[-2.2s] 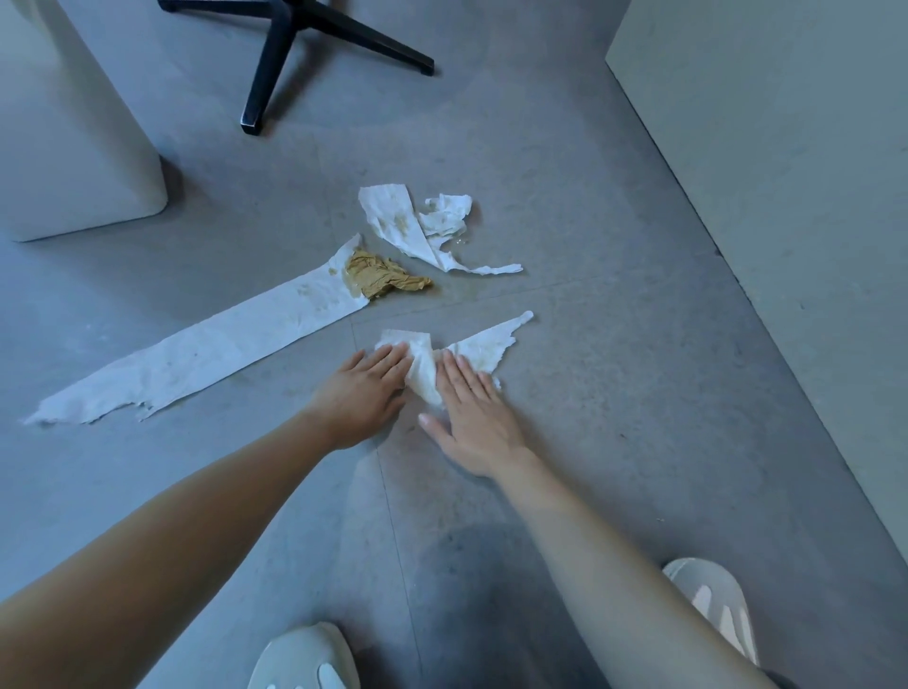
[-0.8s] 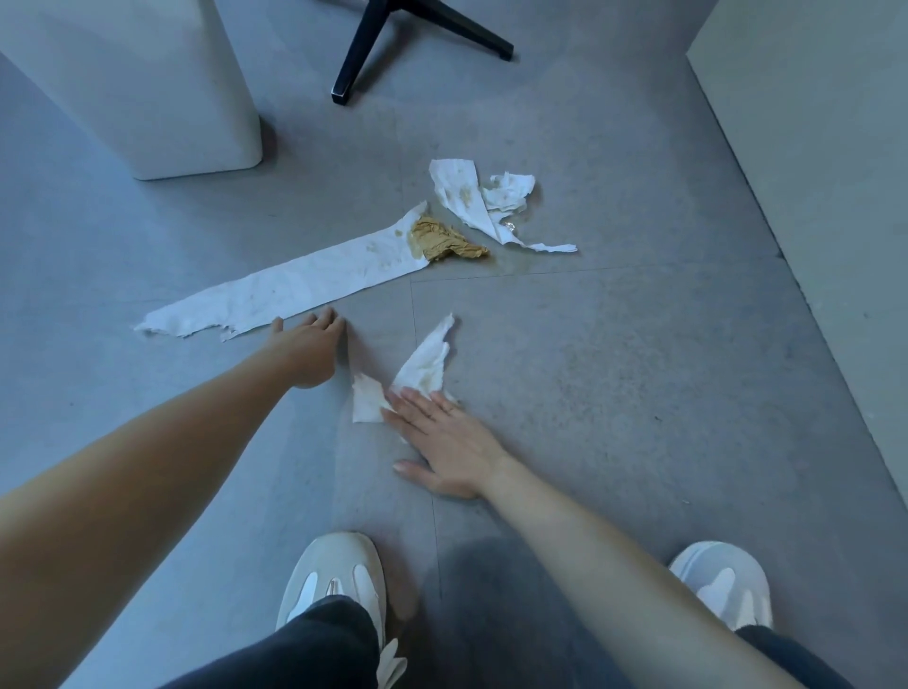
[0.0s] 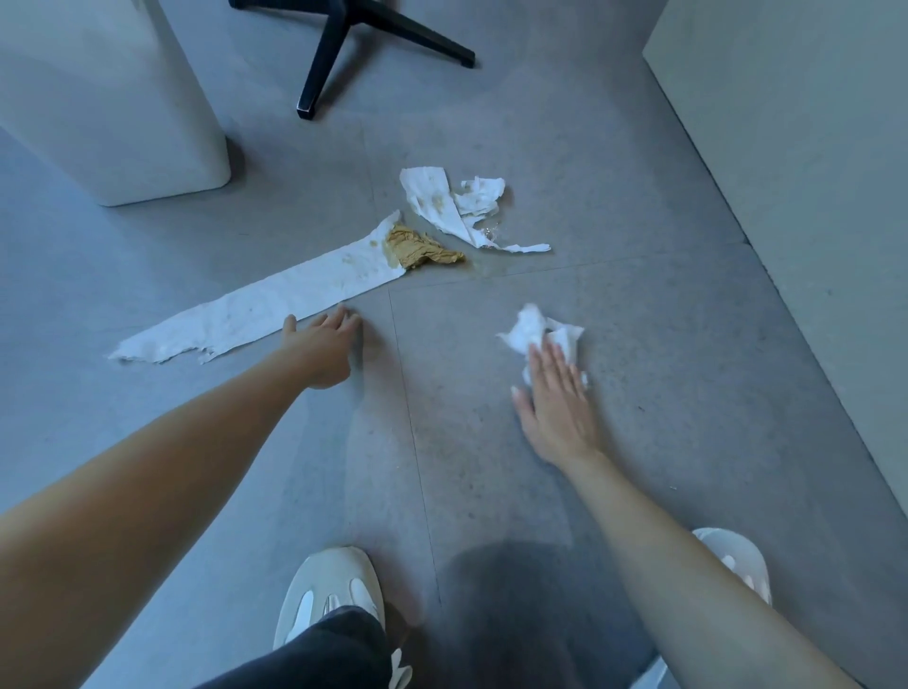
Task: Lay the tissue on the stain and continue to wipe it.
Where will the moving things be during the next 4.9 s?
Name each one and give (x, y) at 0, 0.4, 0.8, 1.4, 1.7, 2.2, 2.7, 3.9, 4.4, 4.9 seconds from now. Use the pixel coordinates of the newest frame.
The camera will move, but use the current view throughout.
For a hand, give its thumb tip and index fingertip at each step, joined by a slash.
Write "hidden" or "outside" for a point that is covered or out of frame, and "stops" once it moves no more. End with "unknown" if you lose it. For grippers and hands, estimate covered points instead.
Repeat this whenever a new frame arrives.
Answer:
small white tissue piece: (545, 341) (498, 330) (427, 296) (425, 232) (452, 92) (458, 159) hidden hidden hidden hidden
torn crumpled white tissue: (457, 207) (457, 207) (457, 207) (457, 207) (457, 207) (454, 208) (456, 212) (450, 204) (458, 191) (490, 201)
left hand: (335, 353)/(353, 308) (313, 339)/(325, 294) (309, 346)/(318, 309) (323, 282)/(326, 246) (327, 217)/(333, 192) (357, 282)/(347, 249) (353, 303)/(341, 268) stops
right hand: (516, 386)/(537, 344) (474, 377)/(494, 334) (405, 341)/(421, 301) (399, 222)/(423, 228) (441, 116)/(460, 104) (453, 190)/(455, 166) (440, 240)/(432, 214) (467, 216)/(435, 210) (472, 172)/(469, 162) (473, 188)/(469, 180)

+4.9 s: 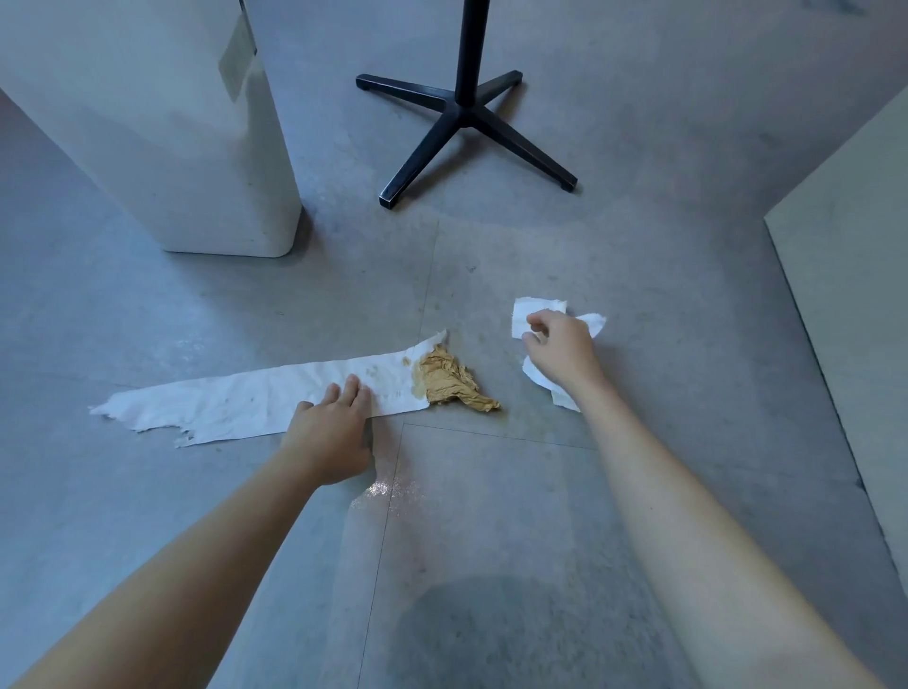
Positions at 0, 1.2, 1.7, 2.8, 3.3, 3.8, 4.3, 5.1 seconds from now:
torn crumpled white tissue: (550, 335) (566, 397) (515, 357) (505, 443) (539, 417) (525, 349) (500, 295) (550, 314)
left hand: (365, 431)/(364, 383) (365, 439)/(362, 383) (365, 438)/(363, 381) (363, 434)/(361, 386) (364, 422)/(362, 393) (367, 403)/(360, 360) stops
right hand: (532, 334)/(531, 320) (558, 386)/(558, 380) (498, 385)/(493, 347) (518, 495)/(492, 458) (555, 467)/(532, 423) (536, 380)/(518, 339) (498, 320)/(494, 283) (535, 342)/(546, 301)

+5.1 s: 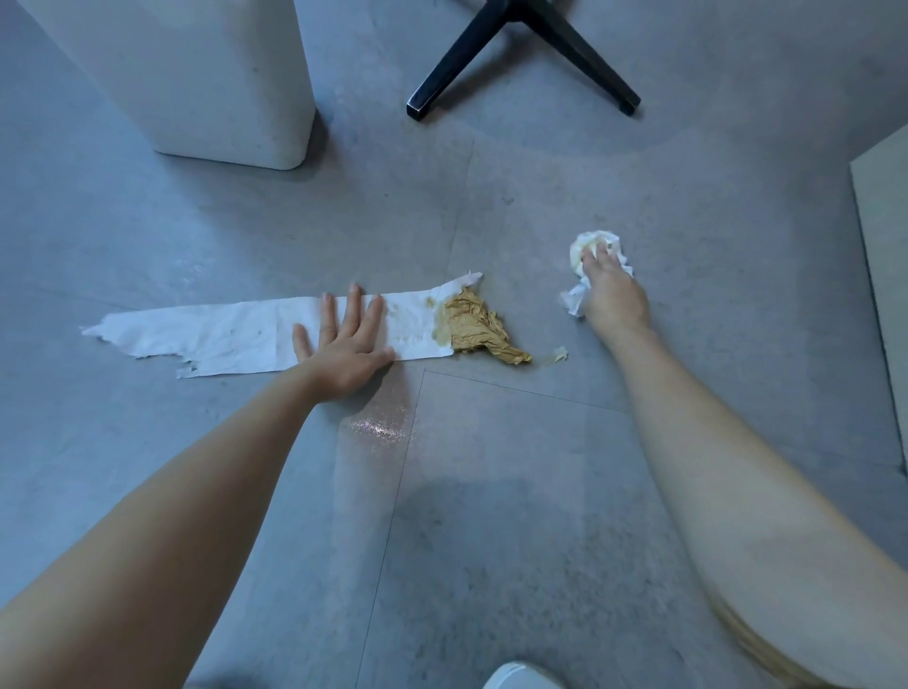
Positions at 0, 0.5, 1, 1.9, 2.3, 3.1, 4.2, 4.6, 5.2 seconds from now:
torn crumpled white tissue: (596, 261) (568, 300) (580, 349) (551, 371) (616, 311) (452, 220) (306, 358) (300, 448) (364, 432)
long white tissue strip: (278, 332) (278, 332) (278, 332) (278, 332) (278, 332) (278, 332) (278, 332) (278, 332) (322, 367)
left hand: (391, 346)/(379, 296) (390, 347)/(378, 297) (391, 347)/(380, 301) (393, 361)/(379, 298) (390, 364)/(379, 299) (317, 338)/(291, 290) (235, 379)/(235, 326) (238, 381)/(235, 332) (278, 371)/(278, 380)
right hand: (574, 291)/(592, 246) (563, 328)/(555, 281) (588, 341)/(572, 346) (555, 399)/(542, 382) (612, 331)/(613, 298) (489, 253)/(471, 217) (393, 354)/(349, 337) (388, 432)/(354, 427) (367, 378)/(393, 374)

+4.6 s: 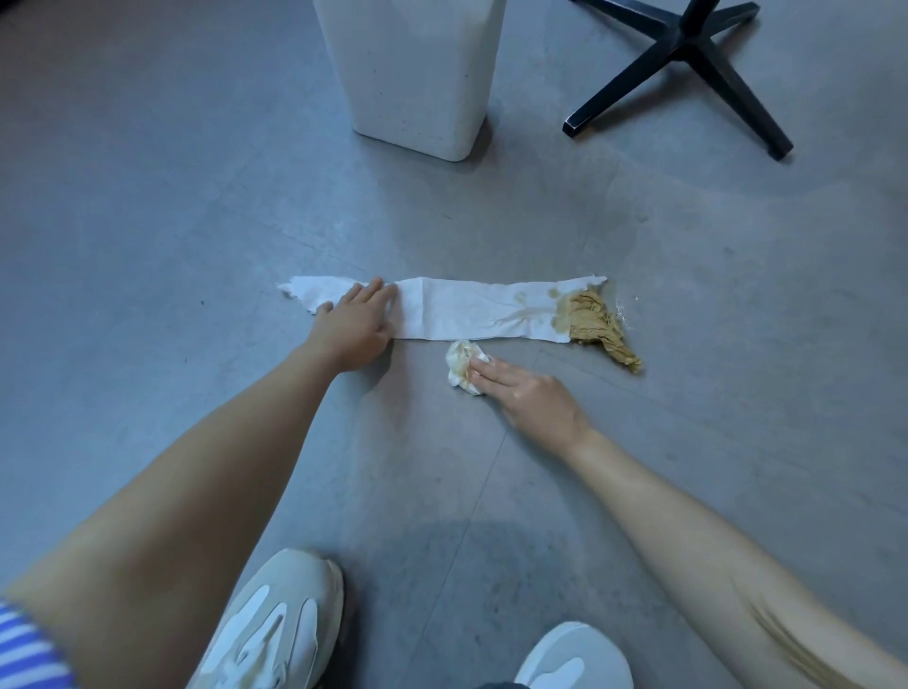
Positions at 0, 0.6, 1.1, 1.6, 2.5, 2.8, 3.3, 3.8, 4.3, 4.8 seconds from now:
torn crumpled white tissue: (465, 367) (543, 363) stops
long white tissue strip: (443, 308) (468, 320) (419, 324) (368, 288) (405, 316) (431, 301) (432, 299) (426, 303) (352, 448) (431, 391)
left hand: (387, 322)/(390, 283) (426, 318)/(425, 325) (389, 316)/(399, 312) (345, 317)/(347, 309) (339, 334)/(337, 338) (395, 289)/(400, 287) (417, 316)/(417, 284) (370, 348)/(365, 303) (313, 373)/(314, 327) (323, 385)/(321, 338)
right hand: (501, 392)/(472, 382) (502, 337)/(518, 343) (430, 309)/(427, 317) (426, 265)/(414, 266) (420, 342)/(423, 308) (485, 296)/(478, 290) (450, 336)/(439, 289) (442, 336)/(441, 290) (372, 491)/(351, 438) (434, 441)/(440, 376)

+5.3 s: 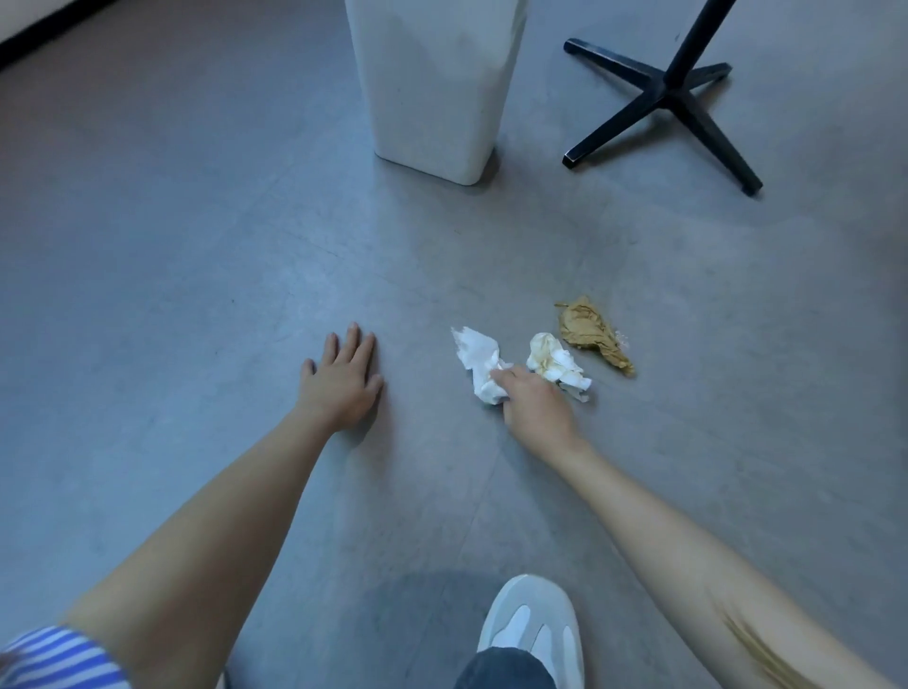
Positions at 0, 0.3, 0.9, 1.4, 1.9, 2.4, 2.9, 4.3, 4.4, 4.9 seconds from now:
torn crumpled white tissue: (558, 365) (558, 365) (546, 361) (532, 354) (545, 312) (587, 314) (582, 316) (605, 338) (609, 335) (576, 339)
long white tissue strip: (481, 362) (560, 334) (560, 335) (547, 333) (560, 289) (610, 305) (587, 287) (613, 310) (617, 319) (593, 319)
brown soaked tissue: (593, 332) (593, 332) (593, 332) (593, 332) (593, 332) (574, 334) (616, 295) (612, 368) (614, 369) (603, 392)
left hand: (376, 371)/(367, 330) (422, 356)/(417, 320) stops
right hand: (516, 395)/(493, 387) (573, 329)/(575, 330) (548, 378)/(550, 338) (565, 371)/(534, 326) (569, 332)/(540, 292) (600, 352)/(581, 307) (616, 306)/(615, 292) (631, 294)/(632, 288) (647, 309)/(633, 300) (584, 338)/(584, 315)

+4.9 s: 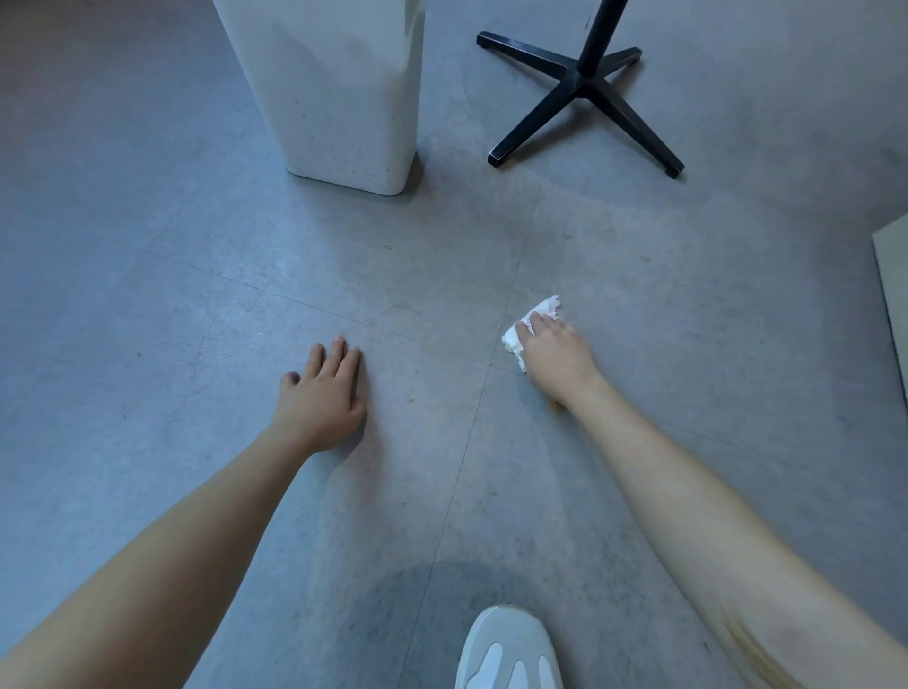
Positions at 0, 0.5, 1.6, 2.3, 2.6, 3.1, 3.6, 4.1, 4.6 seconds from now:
torn crumpled white tissue: (519, 345) (492, 332) (508, 368) stops
long white tissue strip: (533, 324) (510, 317) (404, 394) (593, 340) (659, 402) (660, 384) (622, 405) (637, 429) (642, 444)
brown soaked tissue: (553, 396) (553, 333) (535, 380) stops
left hand: (360, 387)/(353, 341) (359, 388)/(353, 341) (355, 390)/(352, 343) (397, 400)/(405, 353) (433, 401)/(437, 355) (428, 400)/(436, 353) stops
right hand: (526, 345)/(525, 320) (506, 340)/(498, 322) (430, 444)/(406, 429) (596, 366)/(597, 338) (635, 444)/(648, 435) (646, 420)/(652, 381) (631, 405)/(628, 399) (600, 442)/(616, 411) (650, 487)/(637, 453)

